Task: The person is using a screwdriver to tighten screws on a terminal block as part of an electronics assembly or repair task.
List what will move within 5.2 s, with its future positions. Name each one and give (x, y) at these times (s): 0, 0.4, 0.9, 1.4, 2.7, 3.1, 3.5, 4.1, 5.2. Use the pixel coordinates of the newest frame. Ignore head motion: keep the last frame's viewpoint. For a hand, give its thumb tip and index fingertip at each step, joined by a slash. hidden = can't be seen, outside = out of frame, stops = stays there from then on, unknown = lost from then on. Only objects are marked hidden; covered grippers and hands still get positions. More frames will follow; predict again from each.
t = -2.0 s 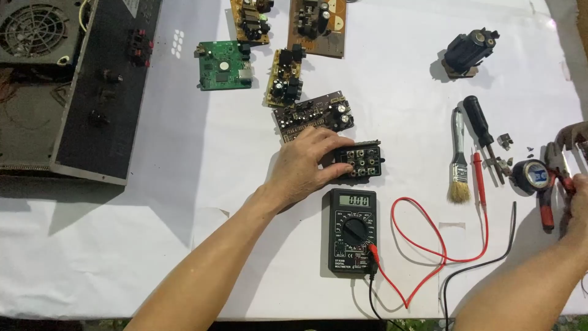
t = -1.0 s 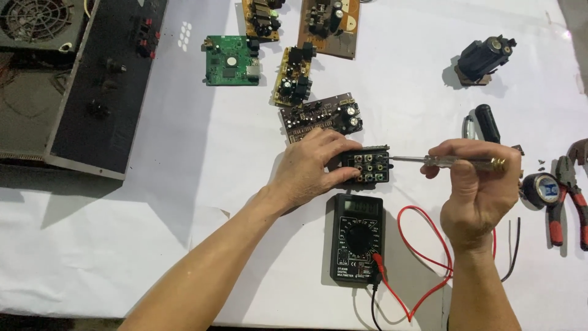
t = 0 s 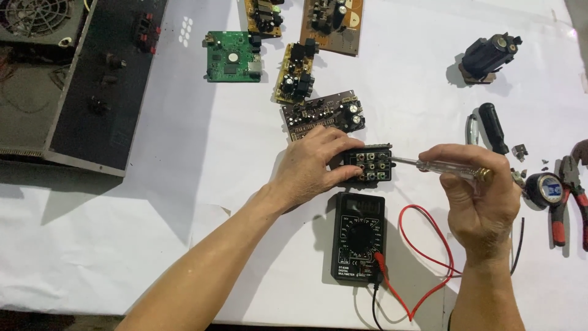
clear-handled tester screwdriver: (443, 167) (444, 166) (440, 166) (441, 165) (442, 160) (442, 166) (440, 161) (442, 165) (402, 168)
right hand: (448, 170)/(455, 153) (446, 171)/(470, 142) (443, 165)/(459, 155) (442, 159)/(470, 158) (457, 163)/(470, 140) (452, 159)/(476, 160) (468, 156)/(472, 156) (444, 165)/(457, 156) (385, 156)/(385, 149)

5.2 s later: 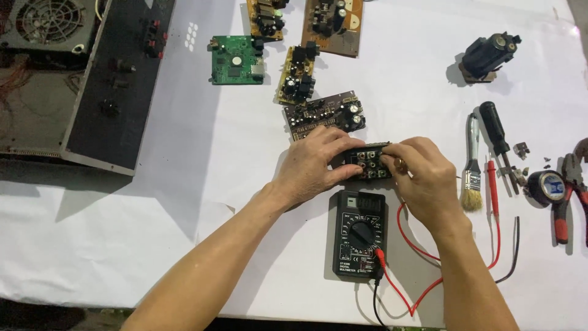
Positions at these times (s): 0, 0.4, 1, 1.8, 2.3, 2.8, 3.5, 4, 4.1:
clear-handled tester screwdriver: (402, 165) (403, 168) (399, 170) (473, 152) (539, 159) (538, 159) (564, 150) (419, 166) (415, 168)
right hand: (386, 154)/(386, 148) (386, 153)/(386, 150) (386, 153)/(389, 155) (468, 151)/(469, 149) (530, 151)/(526, 151) (527, 158)/(525, 156) (539, 138)/(541, 134) (397, 156)/(397, 150) (389, 157)/(390, 153)

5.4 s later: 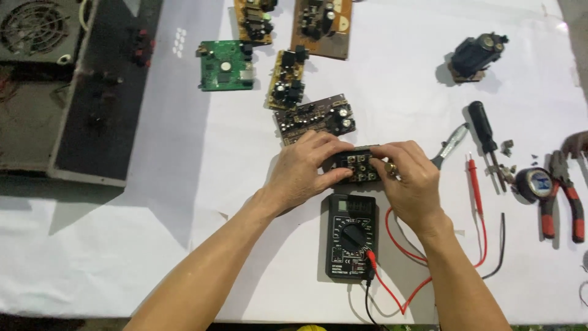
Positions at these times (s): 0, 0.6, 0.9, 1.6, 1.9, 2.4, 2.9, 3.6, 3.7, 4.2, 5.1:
clear-handled tester screwdriver: (392, 168) (395, 169) (394, 171) (392, 173) (386, 177) (387, 176) (386, 177) (503, 149) (504, 148) (453, 146) (388, 179)
right hand: (370, 156)/(372, 152) (375, 156)/(378, 157) (375, 155)/(378, 155) (374, 157)/(378, 158) (373, 156)/(377, 158) (375, 156)/(379, 162) (377, 157)/(378, 163) (497, 150)/(497, 148) (496, 144)/(498, 137) (449, 143)/(455, 145) (366, 171)/(365, 166)

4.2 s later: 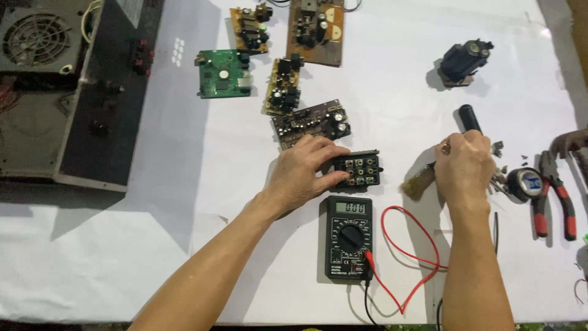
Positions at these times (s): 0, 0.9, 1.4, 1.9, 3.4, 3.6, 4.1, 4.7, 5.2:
clear-handled tester screwdriver: (446, 148) (383, 180) (386, 176) (381, 175) (468, 154) (519, 152) (520, 155) (514, 156) (518, 164)
right hand: (442, 145)/(447, 147) (362, 174)/(360, 169) (365, 174)/(364, 170) (360, 173)/(364, 167) (450, 154)/(453, 140) (508, 151)/(503, 152) (508, 155)/(503, 158) (502, 154)/(510, 159) (498, 168)/(499, 167)

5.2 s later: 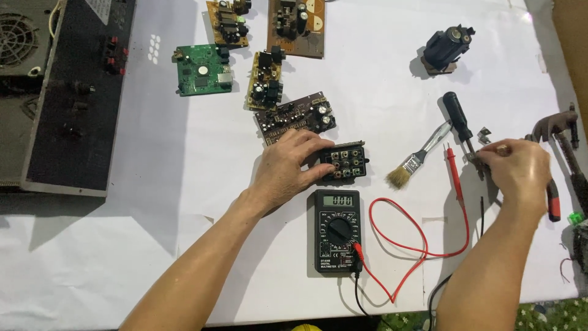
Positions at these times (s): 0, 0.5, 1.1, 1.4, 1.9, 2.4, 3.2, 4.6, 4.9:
clear-handled tester screwdriver: (503, 150) (510, 134) (390, 162) (380, 164) (374, 165) (378, 158) (374, 163) (400, 170) (410, 166)
right hand: (484, 154)/(485, 154) (478, 128)/(488, 124) (365, 155)/(364, 149) (357, 154)/(359, 150) (356, 154)/(359, 154) (355, 151)/(358, 152) (357, 150)/(360, 150) (358, 153)/(360, 151) (376, 144)/(376, 140)

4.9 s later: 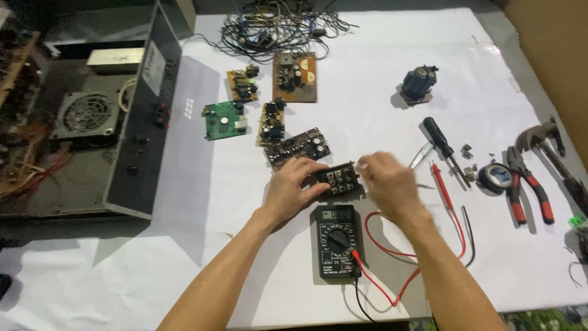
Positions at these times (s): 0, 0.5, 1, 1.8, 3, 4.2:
clear-handled tester screwdriver: (395, 180) (494, 164) (512, 175) (520, 205) (528, 166) (358, 186)
right hand: (364, 164)/(364, 161) (481, 169)/(476, 170) (493, 180)/(496, 184) (471, 178)/(486, 183) (518, 169)/(514, 162) (339, 179)/(339, 177)

